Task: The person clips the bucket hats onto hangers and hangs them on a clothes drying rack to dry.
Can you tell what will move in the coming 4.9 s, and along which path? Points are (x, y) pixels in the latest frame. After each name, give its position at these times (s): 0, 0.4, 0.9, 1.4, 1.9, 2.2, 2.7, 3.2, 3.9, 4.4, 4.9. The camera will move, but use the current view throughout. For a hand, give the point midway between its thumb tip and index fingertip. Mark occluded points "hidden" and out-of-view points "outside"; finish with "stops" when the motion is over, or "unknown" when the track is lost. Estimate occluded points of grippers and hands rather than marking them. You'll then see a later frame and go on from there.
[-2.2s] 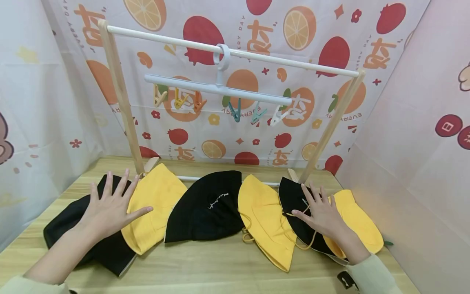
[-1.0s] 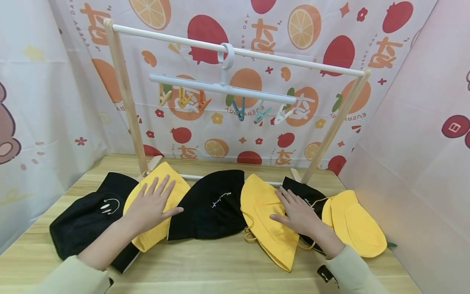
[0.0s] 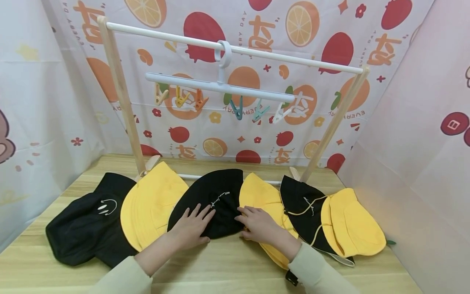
black bucket hat with white script: (210, 204) (210, 204) (209, 204) (210, 205) (207, 197) (206, 197) (209, 197) (210, 190) (218, 192) (220, 185) (226, 184)
left hand: (199, 227) (199, 228) (198, 227) (198, 227) (198, 213) (193, 206) (186, 195) (183, 187) (195, 193) (198, 187) (208, 185)
right hand: (224, 227) (225, 226) (226, 223) (225, 223) (219, 210) (218, 207) (220, 193) (227, 190) (232, 174) (236, 164) (240, 158)

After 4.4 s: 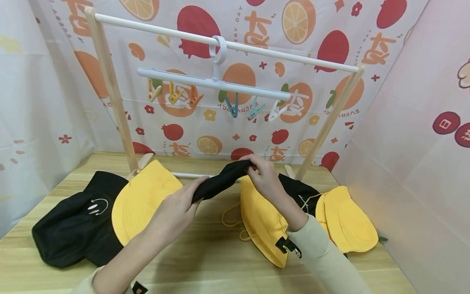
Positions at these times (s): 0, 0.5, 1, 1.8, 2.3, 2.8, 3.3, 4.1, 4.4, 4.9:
black bucket hat with white script: (215, 185) (221, 184) (234, 180) (246, 179) (246, 175) (244, 175) (243, 177) stops
left hand: (193, 187) (203, 185) (215, 189) (226, 168) (226, 164) (223, 164) (222, 166) (220, 168) (221, 168) (223, 170)
right hand: (231, 163) (236, 157) (244, 154) (267, 124) (272, 108) (269, 113) (261, 114) (258, 113) (257, 113) (254, 116)

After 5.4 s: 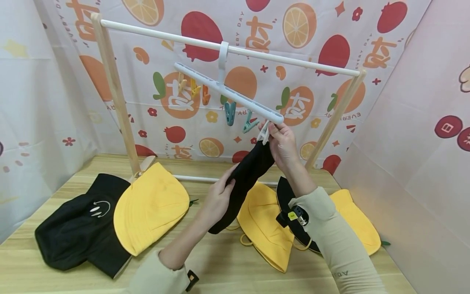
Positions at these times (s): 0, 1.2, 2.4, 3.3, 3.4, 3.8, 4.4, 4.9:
black bucket hat with white script: (244, 181) (243, 174) (248, 179) (254, 177) (256, 175) (264, 170) (270, 168) (263, 167)
pale blue hanger with colored clips: (221, 88) (220, 88) (217, 85) (218, 83) (220, 82) (229, 86) (242, 87) (241, 87)
left hand: (225, 172) (221, 161) (228, 167) (235, 179) (236, 181) (235, 182) (236, 186) (243, 198)
right hand: (256, 119) (256, 122) (258, 125) (256, 133) (259, 131) (268, 127) (277, 126) (284, 129)

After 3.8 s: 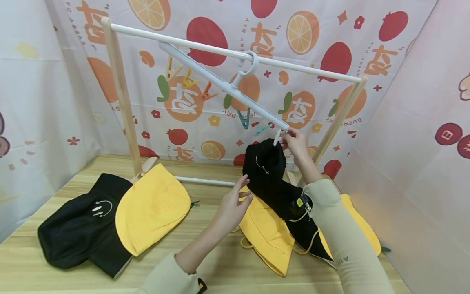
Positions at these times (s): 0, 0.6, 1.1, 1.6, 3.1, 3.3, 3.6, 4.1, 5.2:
yellow bucket hat with green sprout: (267, 231) (267, 231) (267, 231) (267, 231) (242, 231) (241, 233) (241, 234) (242, 237) (232, 236)
pale blue hanger with colored clips: (232, 90) (245, 91) (245, 91) (240, 87) stops
left hand: (238, 185) (239, 188) (245, 201) (226, 199) (195, 227) (194, 225) (213, 204) (212, 211) (208, 218)
right hand: (270, 131) (279, 130) (287, 133) (253, 169) (244, 208) (246, 209) (249, 211) (247, 214) (236, 207)

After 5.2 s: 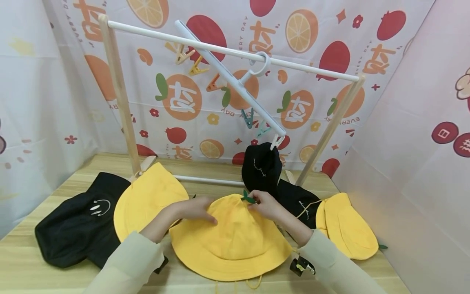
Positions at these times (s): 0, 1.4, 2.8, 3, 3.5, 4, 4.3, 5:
yellow bucket hat with green sprout: (231, 235) (214, 204) (211, 179) (212, 178) (227, 170) (235, 175) (237, 180) (239, 180)
left hand: (207, 217) (195, 190) (187, 166) (190, 163) (208, 160) (217, 162) (221, 167) (226, 169)
right hand: (235, 206) (233, 192) (251, 141) (252, 138) (257, 130) (257, 129) (255, 128) (256, 125)

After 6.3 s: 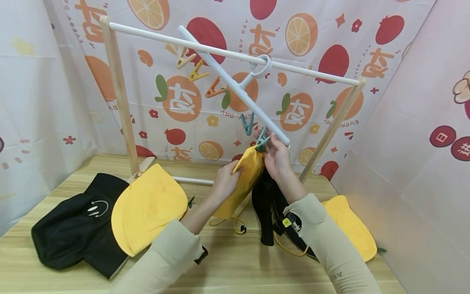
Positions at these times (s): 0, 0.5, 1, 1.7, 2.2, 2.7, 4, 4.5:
yellow bucket hat with green sprout: (245, 180) (246, 177) (246, 177) (245, 167) stops
yellow bucket hat with green sprout: (148, 207) (148, 207) (148, 207) (148, 207) (148, 207) (159, 203) (181, 208) (200, 197)
left hand: (231, 169) (235, 161) (235, 168) (219, 181) (181, 187) (169, 188) (181, 182) (179, 165)
right hand: (257, 130) (258, 129) (259, 129) (254, 148) (202, 191) (175, 220) (176, 208) (184, 191)

